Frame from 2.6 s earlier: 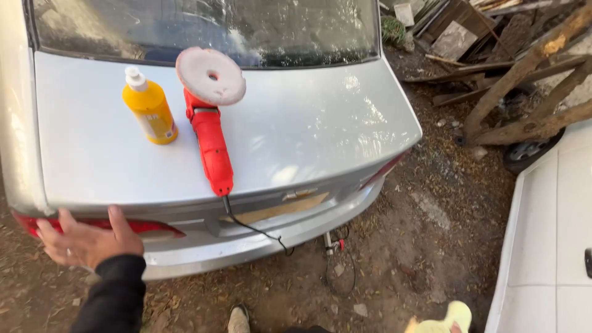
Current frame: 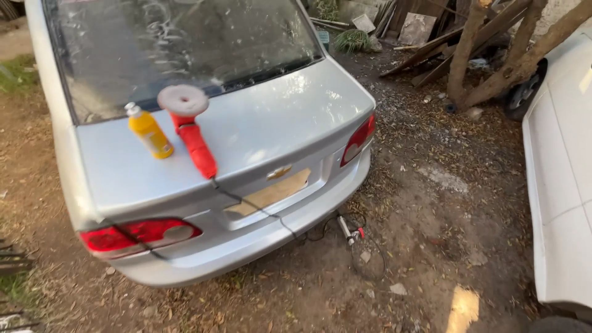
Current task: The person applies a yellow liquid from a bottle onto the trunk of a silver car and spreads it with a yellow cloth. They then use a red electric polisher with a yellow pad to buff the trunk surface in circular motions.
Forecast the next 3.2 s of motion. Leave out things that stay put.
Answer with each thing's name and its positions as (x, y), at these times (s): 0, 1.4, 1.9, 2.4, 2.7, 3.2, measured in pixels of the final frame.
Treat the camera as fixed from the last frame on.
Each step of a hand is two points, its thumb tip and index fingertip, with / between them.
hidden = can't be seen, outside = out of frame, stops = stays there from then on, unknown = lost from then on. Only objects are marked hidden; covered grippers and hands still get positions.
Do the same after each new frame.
yellow bottle with white cap: (149, 132) (149, 132) (149, 132) (149, 132) (149, 132) (228, 131)
yellow cloth: hidden (407, 171) (359, 70) (323, 81) stops

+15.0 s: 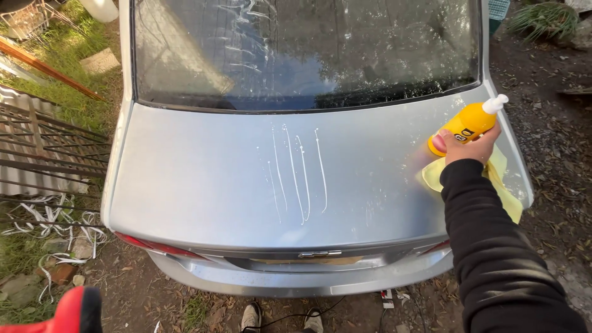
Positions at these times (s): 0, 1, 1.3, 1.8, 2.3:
red electric polisher: (63, 316) (315, 206) (321, 218) (333, 242) (291, 208)
yellow bottle with white cap: (465, 127) (452, 132) stops
left hand: outside/(138, 303) (321, 212)/(339, 185) (326, 235)/(344, 203) (316, 256)/(341, 226) (269, 213)/(303, 191)
right hand: (442, 131)/(492, 117) (358, 322)/(339, 282) (354, 331)/(340, 295) outside/(356, 305) (304, 312)/(323, 281)

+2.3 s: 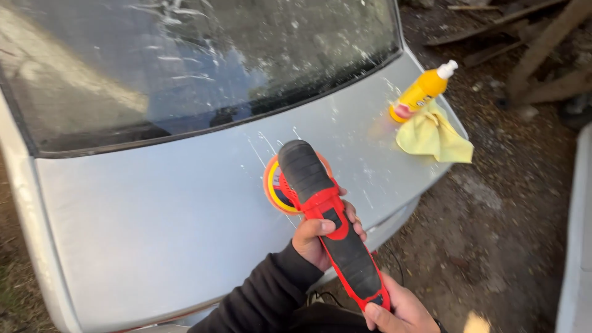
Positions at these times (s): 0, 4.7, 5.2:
red electric polisher: (324, 213) (395, 251) (427, 140)
left hand: (330, 227)/(345, 192) (377, 302)/(357, 255) unknown
right hand: (374, 307)/(366, 270) (502, 285)/(486, 243) (438, 178)/(441, 152)

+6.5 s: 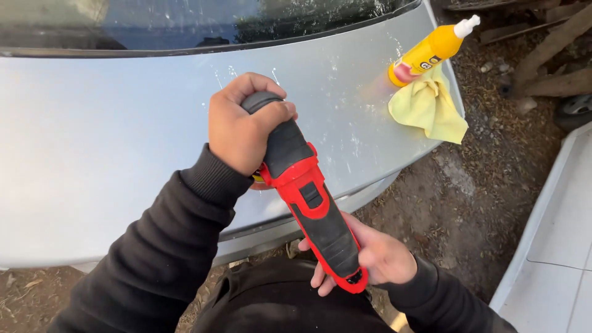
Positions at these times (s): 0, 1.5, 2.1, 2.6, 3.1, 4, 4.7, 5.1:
red electric polisher: (301, 185) (305, 179) (312, 178) (308, 177) (245, 172) (244, 106) (284, 68) (307, 109)
left hand: (285, 106)/(282, 97) (298, 123)/(291, 118) (302, 123)/(298, 116) (294, 116)/(291, 111) (227, 111)/(230, 105) (225, 38)/(230, 40) (273, 4)/(277, 6) (304, 37)/(304, 40)
right hand: (363, 245)/(312, 216) (320, 191)/(304, 187) (326, 180)/(311, 187) (344, 230)/(333, 211) (286, 225)/(274, 208) (277, 157)/(265, 145) (310, 122)/(298, 117) (320, 163)/(309, 153)

